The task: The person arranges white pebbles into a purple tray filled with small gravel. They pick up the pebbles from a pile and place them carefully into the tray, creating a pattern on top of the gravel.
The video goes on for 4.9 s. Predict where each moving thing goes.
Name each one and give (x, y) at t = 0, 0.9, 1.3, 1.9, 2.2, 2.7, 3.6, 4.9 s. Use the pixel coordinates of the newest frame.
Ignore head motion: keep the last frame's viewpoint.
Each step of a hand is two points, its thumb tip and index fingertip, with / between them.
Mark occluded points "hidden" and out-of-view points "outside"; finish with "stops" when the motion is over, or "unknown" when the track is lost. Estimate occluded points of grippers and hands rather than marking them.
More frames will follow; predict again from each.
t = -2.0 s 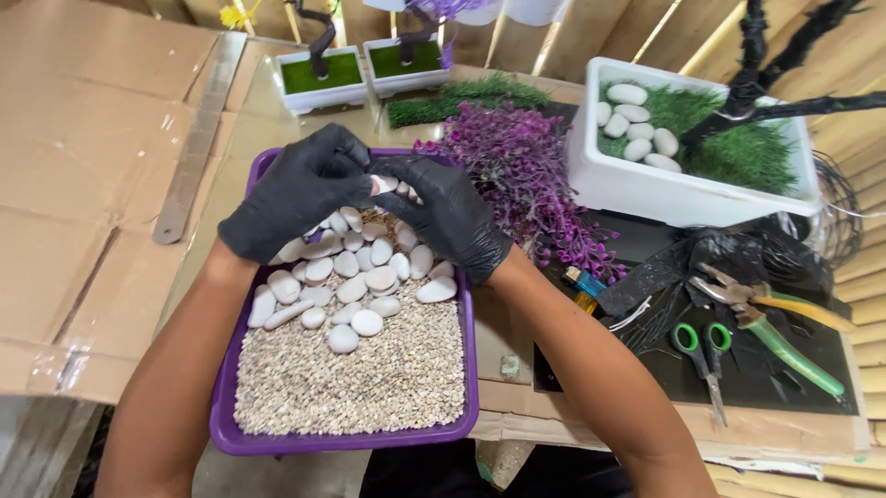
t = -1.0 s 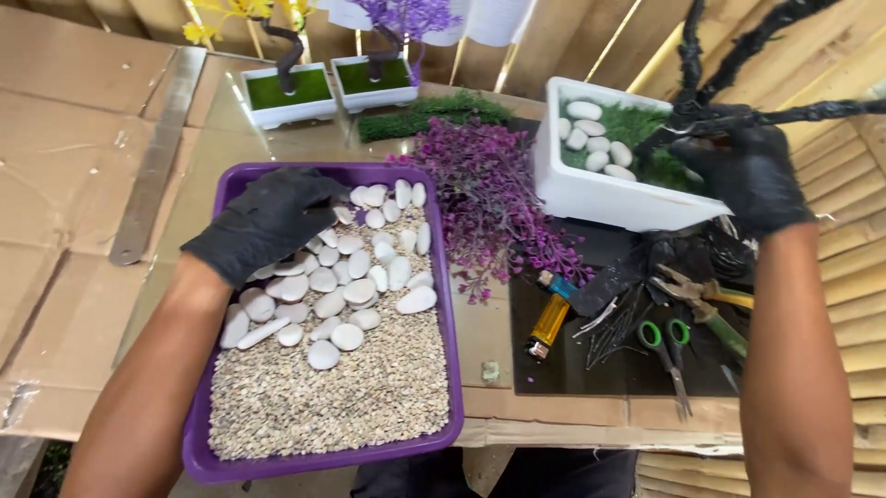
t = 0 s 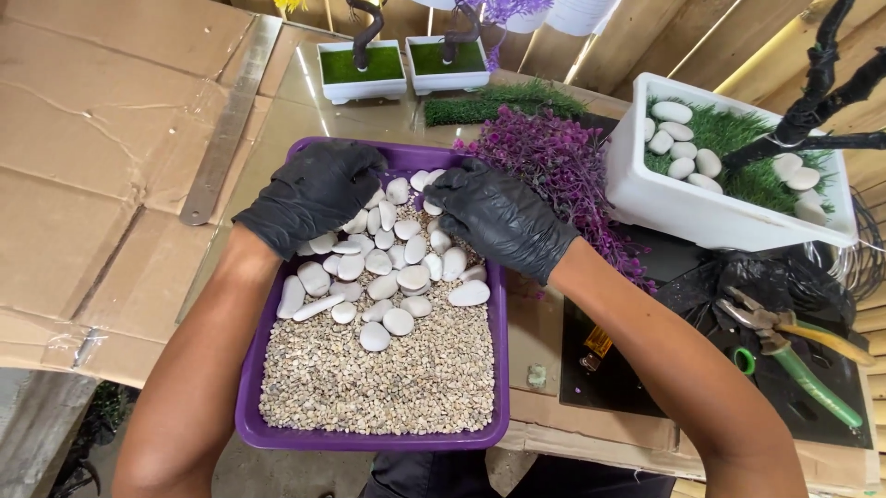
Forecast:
left hand: (381, 182)/(382, 173) (341, 197)/(332, 185) (351, 207)/(340, 181) (352, 172)/(344, 163) (353, 165)/(348, 158) (340, 159)/(348, 153) (342, 161)/(349, 151) (354, 156)/(346, 156)
right hand: (436, 221)/(428, 198) (378, 240)/(377, 209) (389, 221)/(390, 195) (361, 230)/(359, 213) (379, 209)/(373, 196) (408, 163)/(384, 160) (341, 247)/(314, 223) (309, 298)/(314, 302)

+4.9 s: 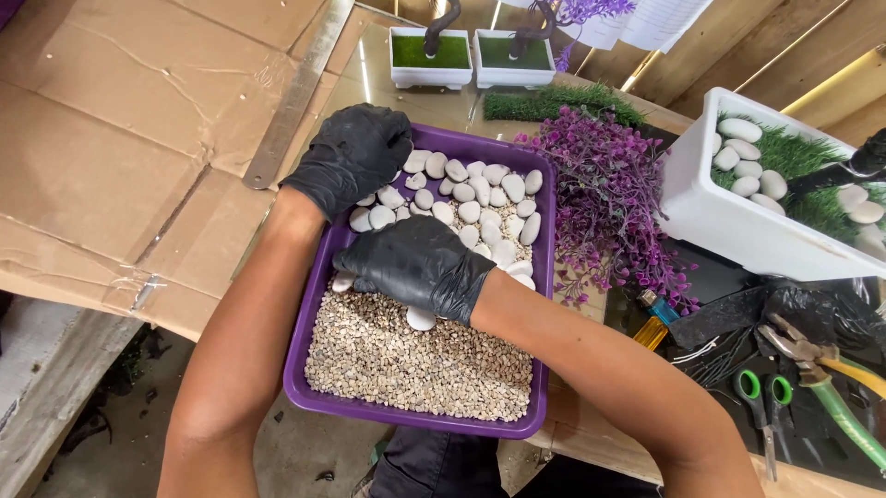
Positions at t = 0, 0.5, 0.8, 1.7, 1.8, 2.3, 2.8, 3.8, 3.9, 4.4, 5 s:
handful of oblong white pebbles: hidden (427, 204) (514, 143) hidden hidden hidden hidden hidden hidden hidden (484, 172)
left hand: (413, 139)/(404, 139) (416, 172)/(407, 159) (404, 181)/(401, 174) (395, 204)/(390, 186) (403, 197)/(395, 181) (392, 132)/(401, 127) (418, 171)/(406, 149) (433, 190)/(436, 168) (438, 189)/(443, 163) (437, 188)/(429, 176) (433, 164)/(423, 163)
right hand: (359, 271)/(360, 276) (430, 192)/(418, 205) (490, 154)/(493, 135) (456, 207)/(444, 199) (454, 215)/(440, 201) (491, 195)/(490, 216) (486, 179)/(445, 155) (484, 177)/(486, 172) (492, 183)/(495, 175) (476, 194)/(480, 169) (471, 179)/(479, 168)

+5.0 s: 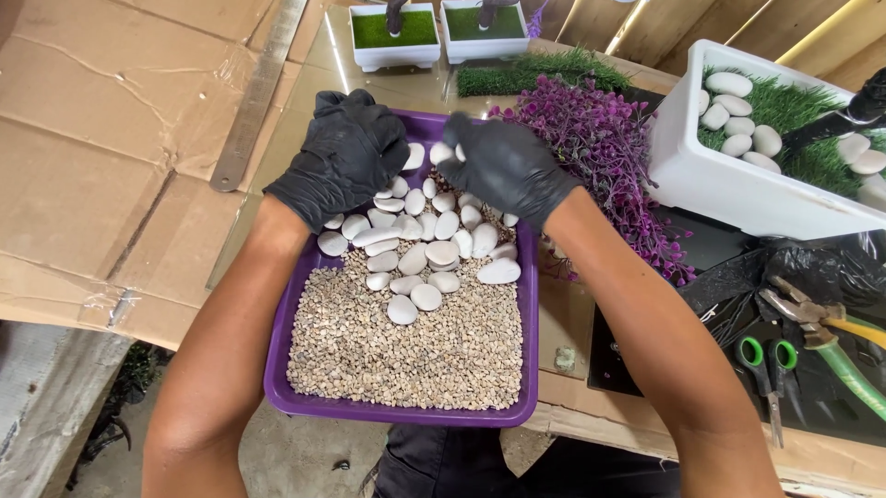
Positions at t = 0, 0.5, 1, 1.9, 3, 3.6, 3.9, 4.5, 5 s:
handful of oblong white pebbles: (458, 152) (484, 136) (520, 144) (580, 157) (727, 131) stops
handful of flat white pebbles: (395, 159) (395, 155) (405, 167) (425, 189) (420, 192) (426, 197) (423, 200) (427, 207) (418, 197)
left hand: (405, 148)/(396, 148) (425, 155)/(419, 154) (430, 186)/(434, 181) (440, 213)/(447, 197) (438, 218)/(438, 209) (443, 228)/(450, 199) (441, 235)/(453, 200) (446, 236)/(445, 212) (444, 223)/(446, 211)
right hand: (448, 160)/(455, 148) (446, 141)/(434, 157) (480, 187)/(458, 203) (568, 153)/(558, 139) (485, 228)/(482, 222) (507, 185)/(502, 176) (480, 188)/(492, 180) (466, 217)/(456, 222) (472, 222)/(472, 232)

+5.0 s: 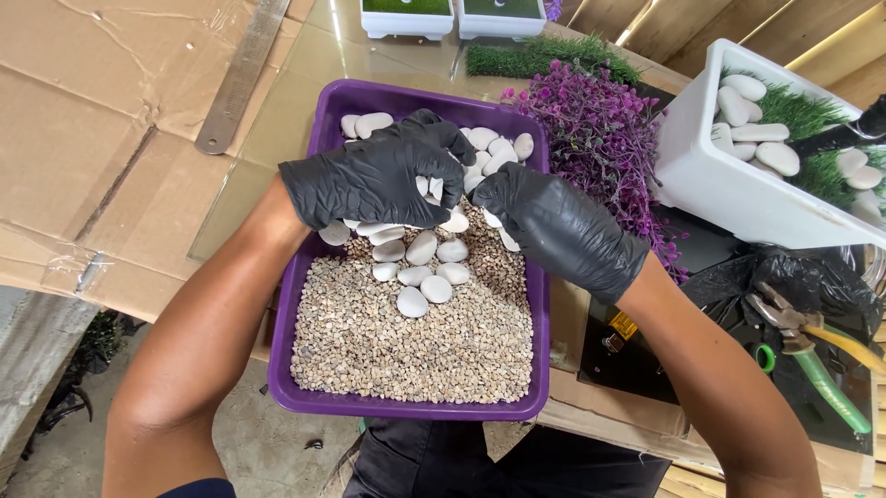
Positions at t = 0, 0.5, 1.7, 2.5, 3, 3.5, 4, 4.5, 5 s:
handful of flat white pebbles: (431, 187) (438, 192) (437, 185) (434, 174) (429, 160) (426, 159) (423, 157) (431, 154) (441, 151)
large handful of white pebbles: hidden hidden hidden hidden hidden hidden hidden (519, 147) (485, 164)
left hand: (458, 216)/(459, 203) (466, 223)/(480, 204) (471, 201)/(482, 181) (458, 194)/(445, 167) (452, 170)/(452, 157) (436, 135)/(445, 119) (433, 159)/(439, 150) (429, 149)/(430, 151) (443, 125)/(444, 134)
right hand: (482, 214)/(480, 224) (501, 224)/(495, 210) (503, 222)/(507, 209) (516, 179)/(500, 159) (495, 201)/(495, 181) (524, 142)/(505, 132) (491, 157)/(472, 144) (499, 139)/(484, 146) (478, 143)/(464, 144)

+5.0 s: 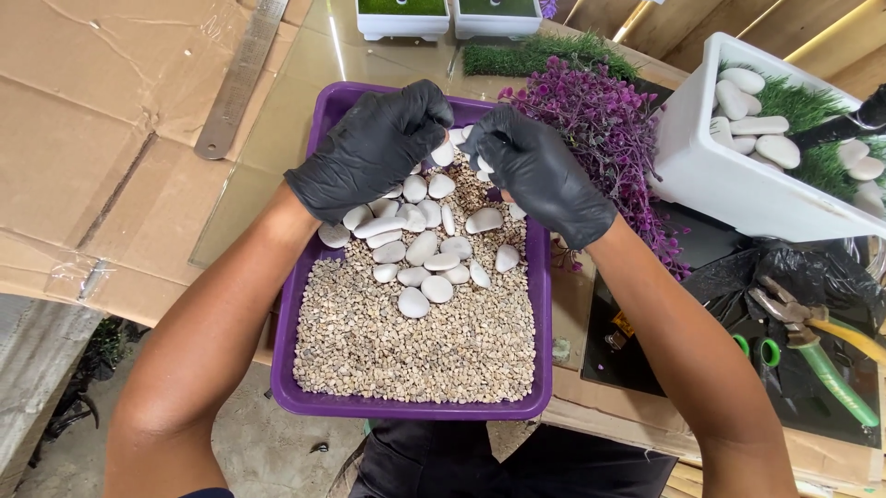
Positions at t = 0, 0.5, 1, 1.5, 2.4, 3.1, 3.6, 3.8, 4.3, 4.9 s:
large handful of white pebbles: (485, 163) (478, 157) hidden hidden (441, 178) (470, 169) (540, 132) (482, 187) (431, 223) hidden
left hand: (442, 126)/(443, 134) (450, 140)/(454, 123) (430, 204)/(425, 183) (400, 211)/(390, 189) (396, 135)/(373, 154) (435, 136)/(430, 130) (414, 227)/(400, 187) (425, 223)/(411, 199) (414, 179)/(404, 165) (412, 172)/(398, 144)
right hand: (477, 143)/(464, 144) (445, 163)/(440, 127) (462, 179)/(459, 177) (418, 220)/(424, 223) (441, 190)/(424, 170) (462, 137)/(433, 134) (514, 96)/(505, 126) (442, 163)/(447, 182) (437, 192)/(436, 217) (443, 201)/(439, 212)

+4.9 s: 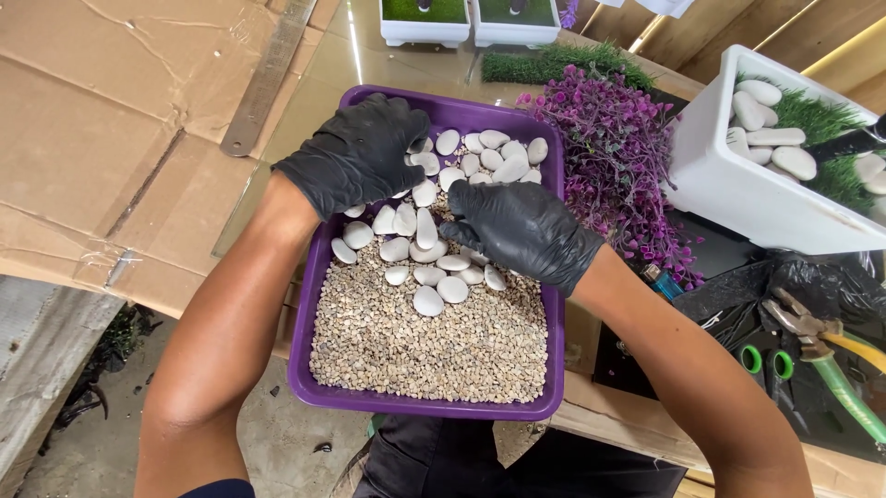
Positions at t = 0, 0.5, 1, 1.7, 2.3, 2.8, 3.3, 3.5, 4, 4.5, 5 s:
handful of flat white pebbles: hidden hidden (438, 135) (430, 121) hidden hidden hidden (404, 129) (394, 126) (384, 122) (373, 118)
large handful of white pebbles: hidden hidden hidden (463, 148) (538, 138) (522, 146) (506, 154) (514, 147) (496, 160) hidden hidden
left hand: (428, 173)/(416, 146) (436, 160)/(421, 148) (439, 117)/(443, 123) (428, 119)/(432, 114) (426, 147)/(435, 146) (440, 167)/(431, 156) (434, 140)/(432, 138) (418, 144)/(425, 122) (412, 148)/(413, 132) (421, 126)/(420, 125) (389, 116)/(389, 110)
right hand: (459, 202)/(454, 213) (405, 219)/(407, 220) (410, 209)/(418, 240) (468, 151)/(457, 153) (565, 91)/(528, 98) (457, 167)/(479, 167) (469, 156)/(475, 163) (478, 162)/(476, 140) (473, 163)/(470, 155) (488, 163)/(481, 151) (495, 170)/(482, 166)

